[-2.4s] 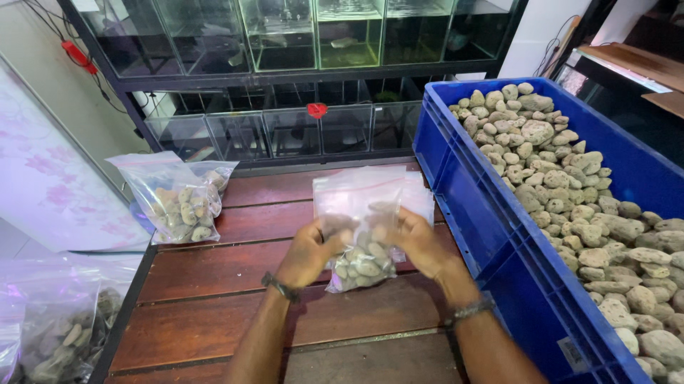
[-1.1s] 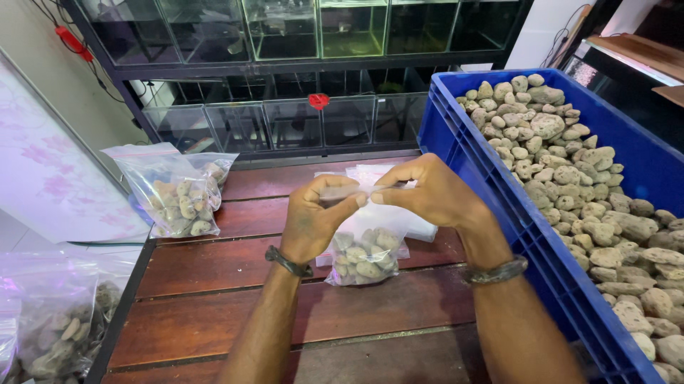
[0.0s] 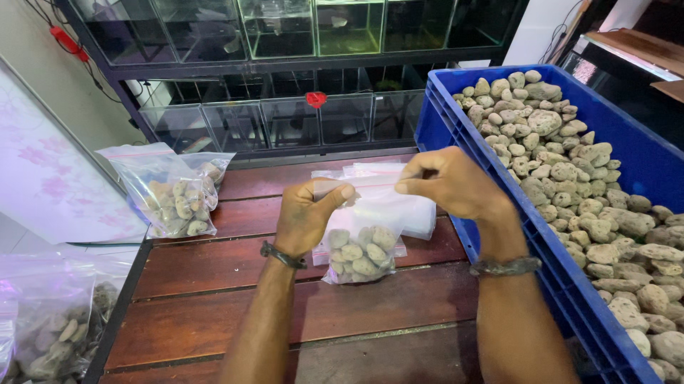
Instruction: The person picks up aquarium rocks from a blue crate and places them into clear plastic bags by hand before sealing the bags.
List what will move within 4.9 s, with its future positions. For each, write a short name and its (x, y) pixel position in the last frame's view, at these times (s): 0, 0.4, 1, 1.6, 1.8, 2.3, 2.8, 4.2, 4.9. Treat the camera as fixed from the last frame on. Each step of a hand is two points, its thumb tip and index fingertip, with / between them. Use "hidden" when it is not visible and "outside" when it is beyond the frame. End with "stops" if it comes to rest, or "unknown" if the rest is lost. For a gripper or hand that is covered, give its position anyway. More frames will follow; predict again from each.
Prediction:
clear zip bag filled with rocks: (361, 237) (353, 240) (347, 234) (167, 231) (157, 230) (152, 230) stops
empty clear zip bag: hidden hidden hidden (254, 231) (237, 253) (314, 246) (384, 236) (390, 228) (389, 204)
left hand: (356, 188)/(354, 187) (349, 187)/(347, 188) (337, 247)/(327, 228) (152, 232)/(150, 224) (135, 228)/(124, 224) (125, 242)/(97, 236) (372, 232)/(374, 222) (336, 213)/(338, 220) (382, 231)/(386, 236)
right hand: (404, 187)/(399, 185) (392, 225)/(388, 190) (372, 225)/(367, 223) (178, 217)/(193, 217) (163, 216)/(179, 213) (239, 212)/(251, 202) (403, 216)/(405, 210) (365, 267)/(364, 237) (380, 246)/(385, 252)

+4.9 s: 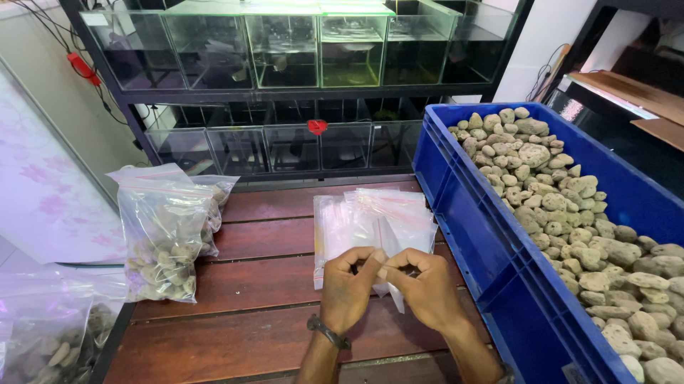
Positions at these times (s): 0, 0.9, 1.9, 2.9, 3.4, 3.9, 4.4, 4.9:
empty clear zip bag: (389, 228) (391, 263) (392, 255) (393, 250) (392, 244) (381, 211) (397, 212) (479, 216)
left hand: (382, 254)/(386, 259) (381, 256)/(385, 263) (397, 269)/(388, 262) (389, 245)/(385, 261) (366, 225)/(355, 242) (369, 172)/(365, 185) (388, 186)/(375, 196) (469, 237)/(450, 213)
right hand: (380, 269)/(384, 275) (385, 269)/(386, 274) (395, 255)/(394, 266) (397, 244)/(401, 253) (438, 215)/(445, 229) (389, 171)/(386, 170) (420, 212)/(418, 195) (503, 243)/(460, 189)

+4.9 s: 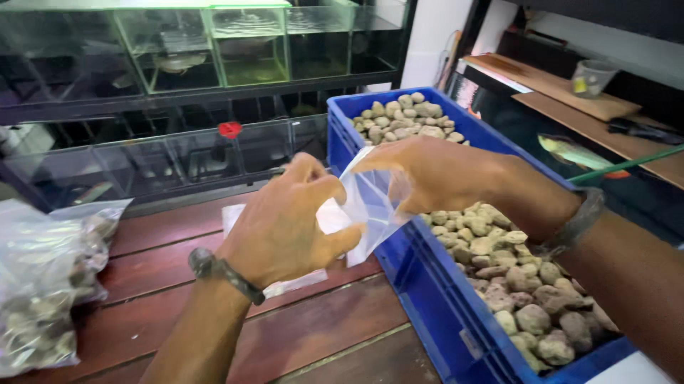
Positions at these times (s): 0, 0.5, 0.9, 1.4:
empty clear zip bag: (366, 208) (400, 215) (385, 203) (394, 211)
left hand: (357, 231)/(339, 209) (392, 216)/(367, 222) (373, 206)/(363, 218) (382, 222)/(362, 226)
right hand: (390, 231)/(347, 184) (439, 121)/(435, 128) (386, 143)/(392, 119) (404, 163)/(405, 148)

